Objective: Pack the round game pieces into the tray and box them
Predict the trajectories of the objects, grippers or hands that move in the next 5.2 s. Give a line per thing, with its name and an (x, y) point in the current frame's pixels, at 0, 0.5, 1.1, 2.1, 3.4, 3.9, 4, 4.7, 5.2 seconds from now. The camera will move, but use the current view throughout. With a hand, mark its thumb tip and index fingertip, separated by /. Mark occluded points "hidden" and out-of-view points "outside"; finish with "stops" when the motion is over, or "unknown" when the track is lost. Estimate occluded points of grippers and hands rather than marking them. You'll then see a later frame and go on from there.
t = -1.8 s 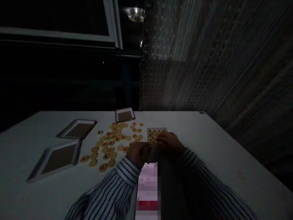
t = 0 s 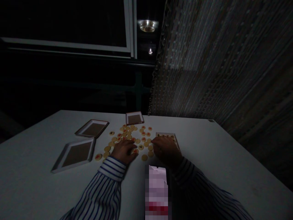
round wooden game piece with red character: (136, 151) (136, 151) (136, 150) (141, 146) (151, 145) (154, 147) stops
left hand: (136, 153)/(137, 147) (136, 155)/(136, 149) (136, 153)/(137, 148) (142, 150)/(141, 144) (151, 148)/(152, 142) (154, 150)/(154, 145) (154, 150)/(154, 145) (156, 151)/(155, 145) (156, 149)/(155, 145)
right hand: (155, 145)/(152, 143) (152, 153)/(149, 151) (152, 153)/(149, 152) (156, 147)/(153, 146) (164, 141)/(160, 139) (160, 144)/(157, 144) stops

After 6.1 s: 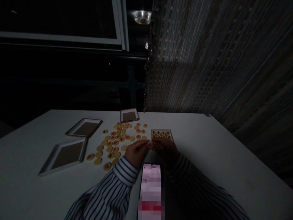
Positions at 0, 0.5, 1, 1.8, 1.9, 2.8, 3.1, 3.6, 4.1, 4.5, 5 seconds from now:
round wooden game piece with red character: (151, 144) (151, 144) (151, 144) (151, 143) (151, 144) (157, 142) (158, 143) stops
right hand: (154, 143)/(151, 141) (153, 143)/(151, 142) (154, 142)/(151, 141) (150, 147)/(149, 140) (151, 147)/(150, 141) (158, 145)/(157, 140) (157, 147)/(156, 141) (157, 147)/(156, 143) stops

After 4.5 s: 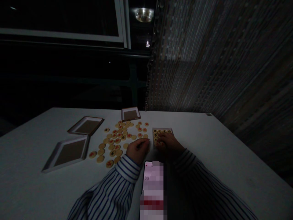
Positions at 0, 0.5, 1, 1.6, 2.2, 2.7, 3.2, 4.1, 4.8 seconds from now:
left hand: (149, 142)/(150, 141) (149, 142)/(150, 142) (150, 142)/(150, 142) (150, 143)/(151, 143) (150, 145)/(152, 145) (151, 148)/(153, 148) (144, 130)/(144, 129) (140, 136)/(142, 134) (141, 135)/(141, 133)
right hand: (158, 146)/(157, 142) (158, 145)/(157, 143) (158, 145)/(157, 142) (158, 145)/(157, 143) (161, 141)/(160, 140) (163, 138)/(164, 140) (163, 140)/(163, 141) (159, 126)/(157, 126) (160, 126)/(158, 126)

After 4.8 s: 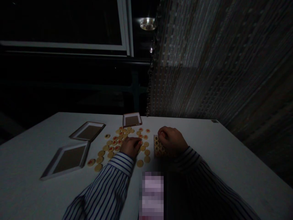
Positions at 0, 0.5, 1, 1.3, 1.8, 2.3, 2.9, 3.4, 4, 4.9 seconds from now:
round wooden game piece with red character: (140, 142) (140, 142) (140, 139) (141, 139) (145, 141) (149, 142) (152, 147) (155, 148) (157, 151) (158, 142)
left hand: (141, 143)/(141, 140) (141, 142)/(142, 140) (140, 140)/(141, 136) (141, 141)/(142, 137) (145, 142)/(146, 138) (151, 144)/(150, 138) (156, 148)/(154, 146) (157, 149)/(156, 147) (156, 148)/(157, 146) (150, 146)/(151, 144)
right hand: (161, 134)/(159, 134) (160, 134)/(159, 134) (160, 134)/(159, 134) (160, 137)/(159, 137) (163, 146)/(161, 148) (163, 149)/(163, 154) (163, 149)/(163, 154) (161, 150)/(162, 155) (157, 151)/(157, 149) (159, 144)/(159, 142)

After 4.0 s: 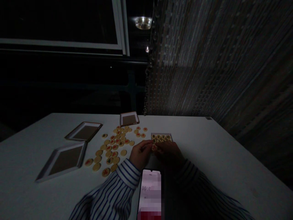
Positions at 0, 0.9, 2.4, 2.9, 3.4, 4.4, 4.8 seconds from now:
round wooden game piece with red character: (154, 148) (155, 139) (156, 142) (156, 142) (156, 142) hidden hidden
left hand: (153, 145)/(154, 143) (148, 143)/(149, 141) (147, 144)/(149, 143) (147, 144)/(148, 143) (147, 144)/(149, 143) (131, 133)/(131, 132) (115, 139)/(114, 138)
right hand: (155, 148)/(154, 146) (156, 141)/(156, 139) (157, 145)/(155, 144) (158, 145)/(156, 146) (158, 145)/(157, 147) (162, 133)/(160, 132) (150, 135)/(149, 134)

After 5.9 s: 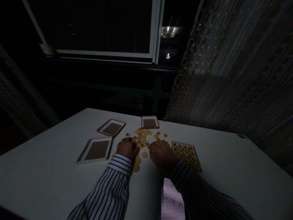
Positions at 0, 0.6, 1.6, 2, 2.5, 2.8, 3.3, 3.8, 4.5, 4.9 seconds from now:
round wooden game piece with red character: (138, 146) (138, 143) (150, 143) (154, 144) (162, 144) (161, 145) (164, 145) (166, 147) (166, 149) (166, 149)
left hand: (138, 148)/(137, 146) (139, 143)/(139, 140) (151, 145)/(150, 141) (156, 145)/(154, 142) (166, 145)/(161, 142) (165, 147)/(159, 143) (165, 147)/(162, 142) (166, 148)/(163, 144) stops
right hand: (151, 152)/(149, 149) (151, 152)/(149, 150) (168, 146)/(164, 143) (172, 144)/(169, 143) (174, 143)/(170, 142) (171, 145)/(166, 144) (170, 146)/(165, 143) (169, 147)/(166, 144) (170, 148)/(166, 146) (170, 148)/(166, 147)

